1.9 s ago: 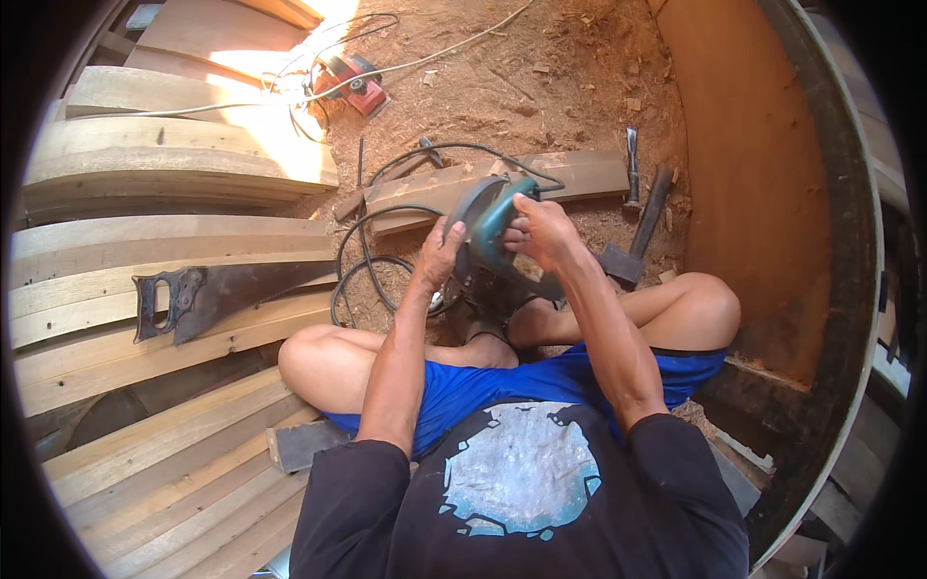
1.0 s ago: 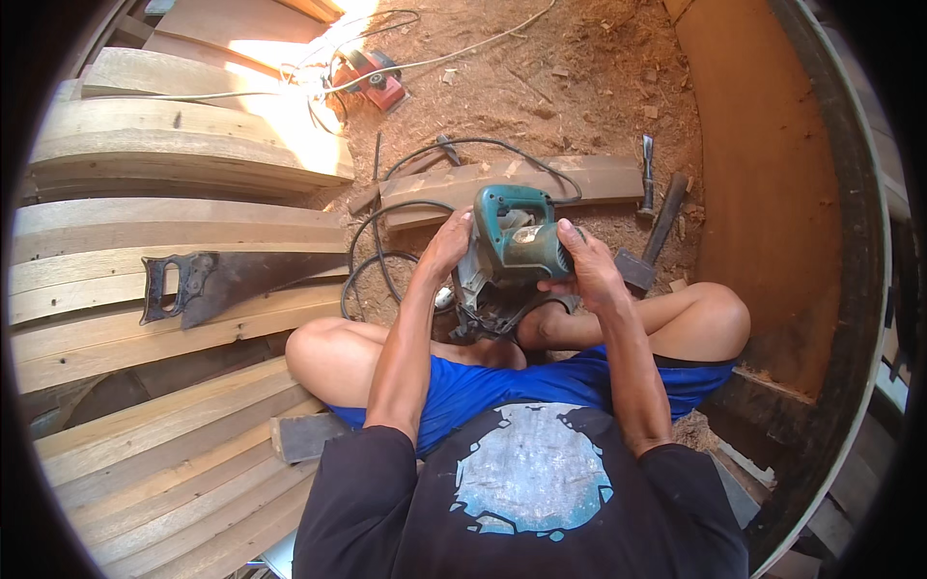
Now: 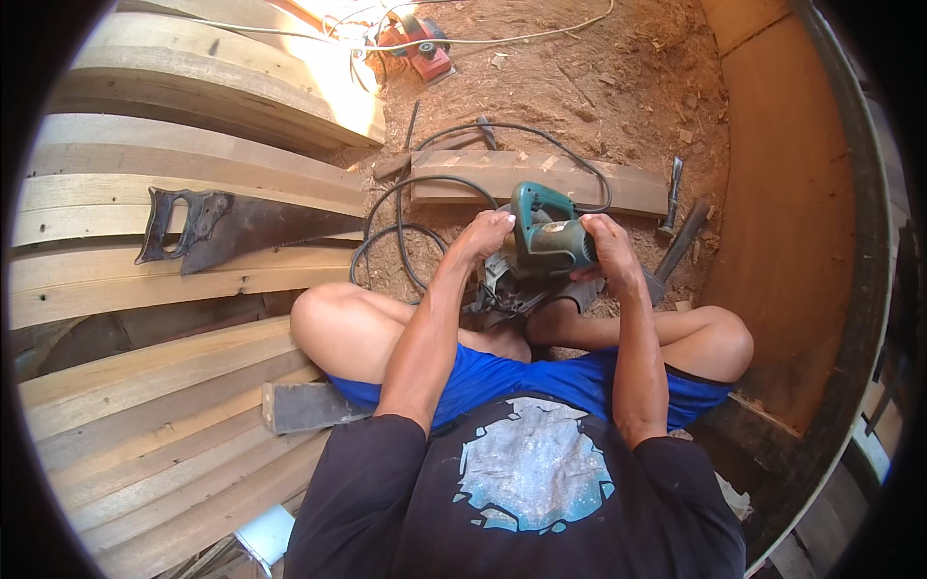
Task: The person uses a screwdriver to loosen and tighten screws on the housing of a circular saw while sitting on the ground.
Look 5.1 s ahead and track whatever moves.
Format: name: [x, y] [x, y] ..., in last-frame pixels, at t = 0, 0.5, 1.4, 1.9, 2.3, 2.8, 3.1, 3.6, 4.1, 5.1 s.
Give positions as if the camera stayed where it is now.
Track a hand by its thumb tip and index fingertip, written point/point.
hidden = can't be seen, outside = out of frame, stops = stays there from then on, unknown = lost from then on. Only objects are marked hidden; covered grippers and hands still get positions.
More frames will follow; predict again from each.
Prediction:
teal circular saw: [535, 249] [571, 245] [570, 241] [570, 242] [579, 244] [571, 270] [578, 257] [555, 250] [571, 262] [578, 297]
left hand: [511, 219]/[519, 222] [555, 233]/[548, 214] [555, 234]/[546, 213] [556, 226]/[546, 213] [555, 225]/[544, 213] [562, 250]/[551, 210] [585, 261]/[565, 210] [548, 232]/[510, 211] [563, 306]/[526, 258] [499, 321]/[520, 329]
right hand: [588, 215]/[578, 223] [637, 212]/[613, 225] [637, 211]/[614, 223] [636, 211]/[611, 225] [628, 216]/[623, 218] [581, 236]/[606, 225] [608, 249]/[618, 235] [577, 249]/[585, 222] [594, 304]/[601, 270] [604, 355]/[605, 334]

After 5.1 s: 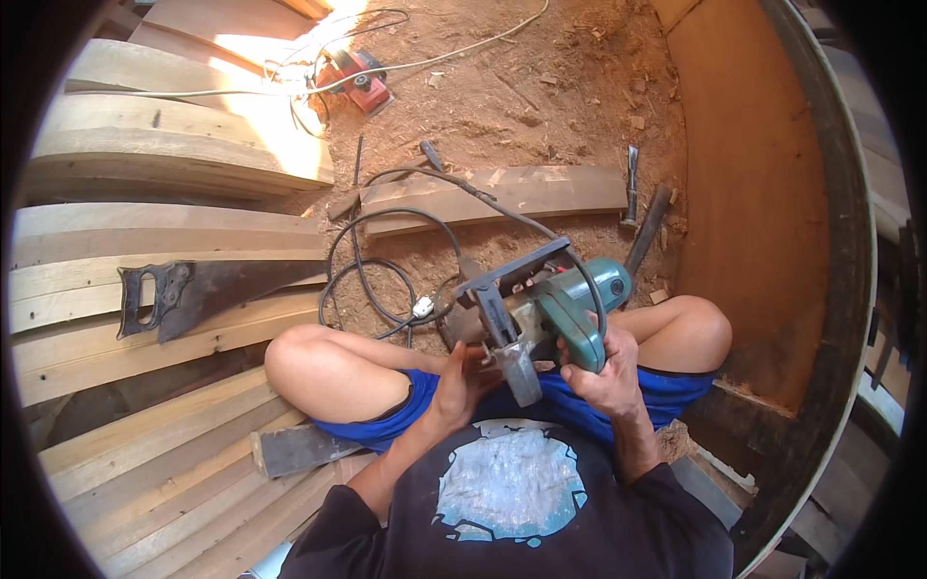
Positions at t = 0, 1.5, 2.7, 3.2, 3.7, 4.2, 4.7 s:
teal circular saw: [536, 311] [505, 318] [510, 263] [515, 242] [476, 235] [471, 233] [478, 249]
left hand: [463, 344]/[488, 348] [466, 312]/[491, 311] [463, 304]/[495, 313] [532, 291]/[513, 239] [467, 246]/[467, 220] [418, 202]/[427, 200] [432, 198]/[456, 205]
right hand: [564, 368]/[563, 347] [542, 362]/[537, 364] [529, 264]/[523, 269] [531, 239]/[524, 237] [493, 222]/[476, 223] [490, 268]/[512, 224] [506, 260]/[519, 244]

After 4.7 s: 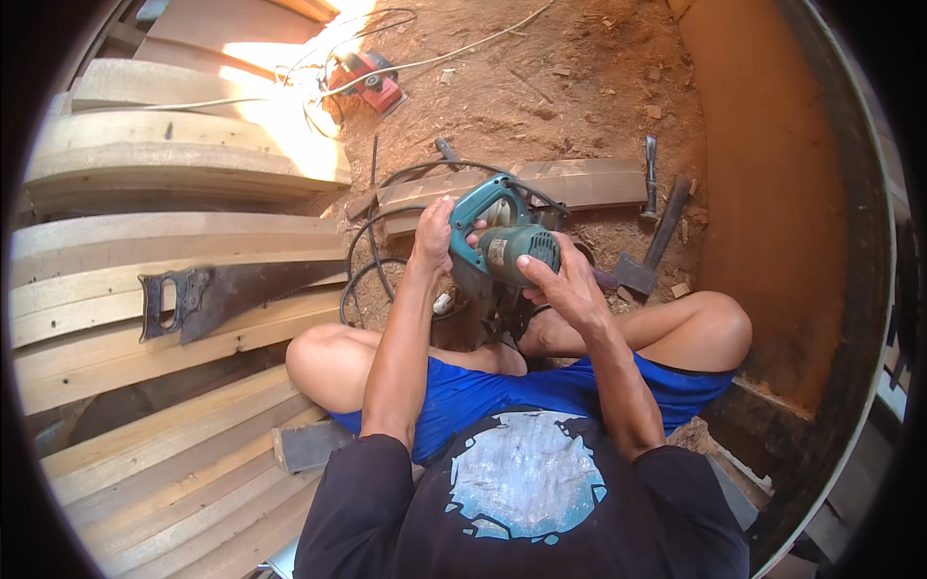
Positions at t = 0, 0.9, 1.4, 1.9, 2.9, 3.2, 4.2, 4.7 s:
teal circular saw: [495, 246] [505, 274] [518, 276] [532, 286] [524, 274] [518, 272] [512, 266] [521, 274]
left hand: [449, 195]/[473, 202] [462, 217]/[491, 220] [490, 219]/[515, 219] [520, 213]/[538, 221] [482, 211]/[508, 213] [474, 214]/[500, 213] [474, 218]/[485, 221] [482, 235]/[491, 226]
right hand: [522, 257]/[536, 241] [542, 253]/[548, 255] [539, 237]/[551, 205] [525, 257]/[529, 210] [560, 247]/[573, 230] [551, 248]/[566, 226] [590, 203]/[598, 203] [595, 276]/[597, 271]

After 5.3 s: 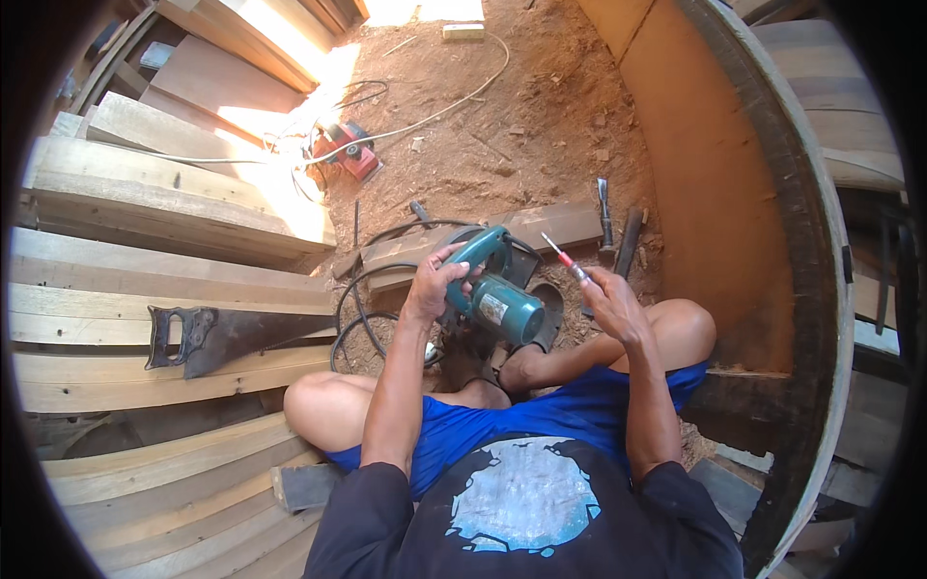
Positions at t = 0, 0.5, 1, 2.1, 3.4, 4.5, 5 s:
teal circular saw: [491, 287] [476, 295] [462, 289] [450, 287] [444, 285] [473, 297] [491, 298]
red-handled screwdriver: [571, 266] [509, 318] [479, 317] [475, 338] [479, 332] [567, 286] [559, 327]
left hand: [465, 266]/[474, 245] [446, 274]/[453, 255] [427, 260]/[426, 254] [397, 254]/[406, 251] [392, 251]/[398, 254] [434, 267]/[443, 269] [479, 287]/[487, 281]
right hand: [584, 280]/[580, 274] [537, 335]/[524, 311] [504, 339]/[489, 317] [501, 359]/[489, 337] [499, 355]/[490, 333] [571, 294]/[580, 279] [500, 275]/[493, 291]

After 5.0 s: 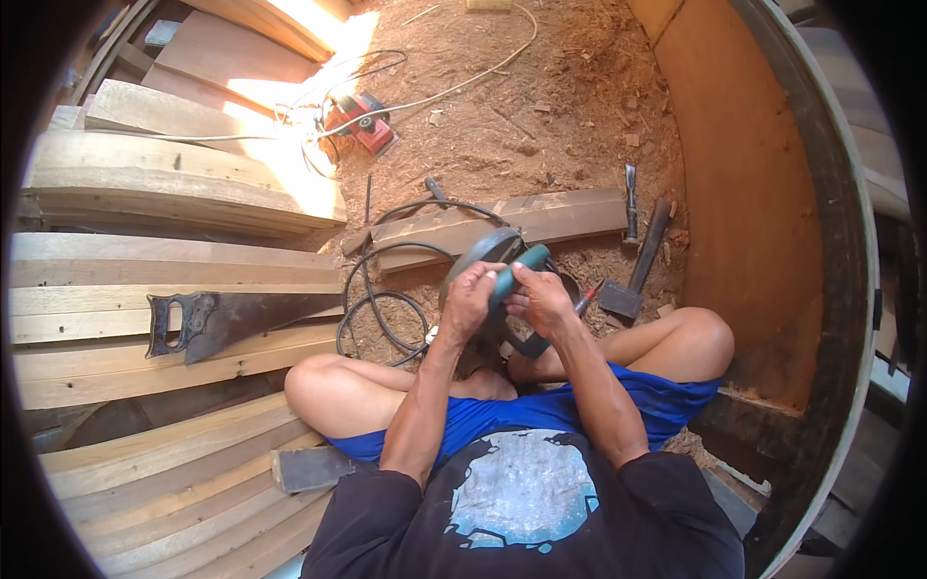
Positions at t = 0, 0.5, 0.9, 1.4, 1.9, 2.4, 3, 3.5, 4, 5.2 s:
teal circular saw: [504, 287] [511, 295] [511, 296] [515, 294] [512, 295] [521, 296] [519, 300] [514, 302] [515, 300] [503, 256]
left hand: [492, 274]/[501, 268] [520, 308]/[528, 281] [513, 311]/[529, 279] [516, 314]/[526, 282] [514, 312]/[518, 277] [511, 305]/[513, 280] [508, 312]/[522, 280] [507, 313]/[523, 282] [506, 312]/[520, 283] [474, 239]/[469, 194]
right hand: [515, 263]/[506, 279] [543, 288]/[533, 287] [539, 297]/[528, 292] [534, 290]/[529, 291] [532, 284]/[531, 289] [537, 290]/[540, 288] [542, 286]/[541, 281] [535, 279]/[534, 279] [544, 282]/[543, 283] [536, 285]/[547, 278]

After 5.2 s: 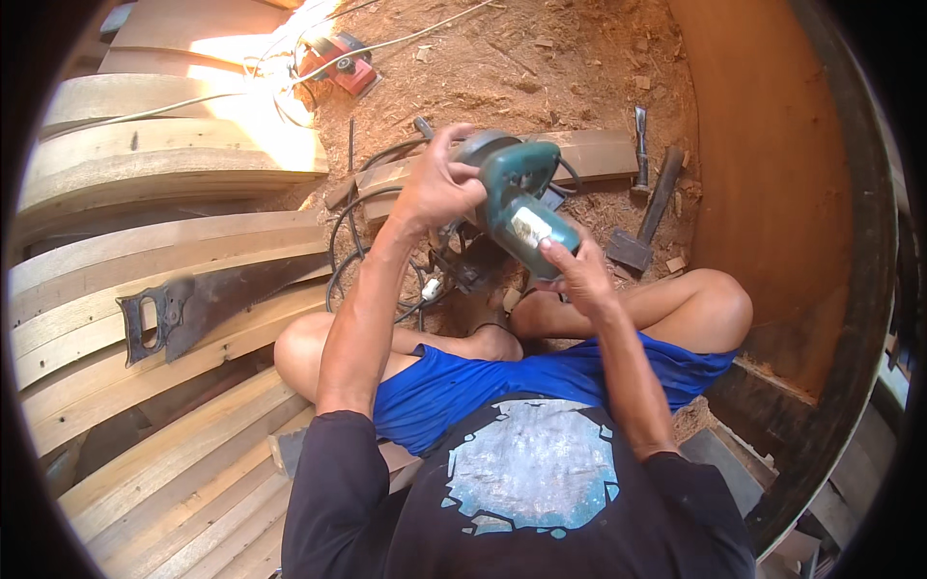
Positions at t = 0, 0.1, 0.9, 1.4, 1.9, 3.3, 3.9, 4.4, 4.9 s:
teal circular saw: [507, 203] [510, 202] [515, 241] [539, 225] [537, 218] [537, 256] [534, 266] [534, 245] [532, 254]
left hand: [475, 184]/[467, 133] [474, 188]/[475, 138] [479, 201]/[473, 180] [508, 165]/[491, 151] [504, 150]/[497, 149] [527, 233]/[503, 201] [527, 226]/[504, 198] [488, 189]/[505, 198] [450, 176]/[486, 190]
right hand: [546, 236]/[554, 226] [544, 235]/[545, 227] [571, 201]/[569, 214] [596, 151]/[591, 185] [591, 137]/[589, 178] [571, 204]/[606, 199] [527, 182]/[533, 207] [557, 201]/[548, 210] [575, 250]/[558, 247]

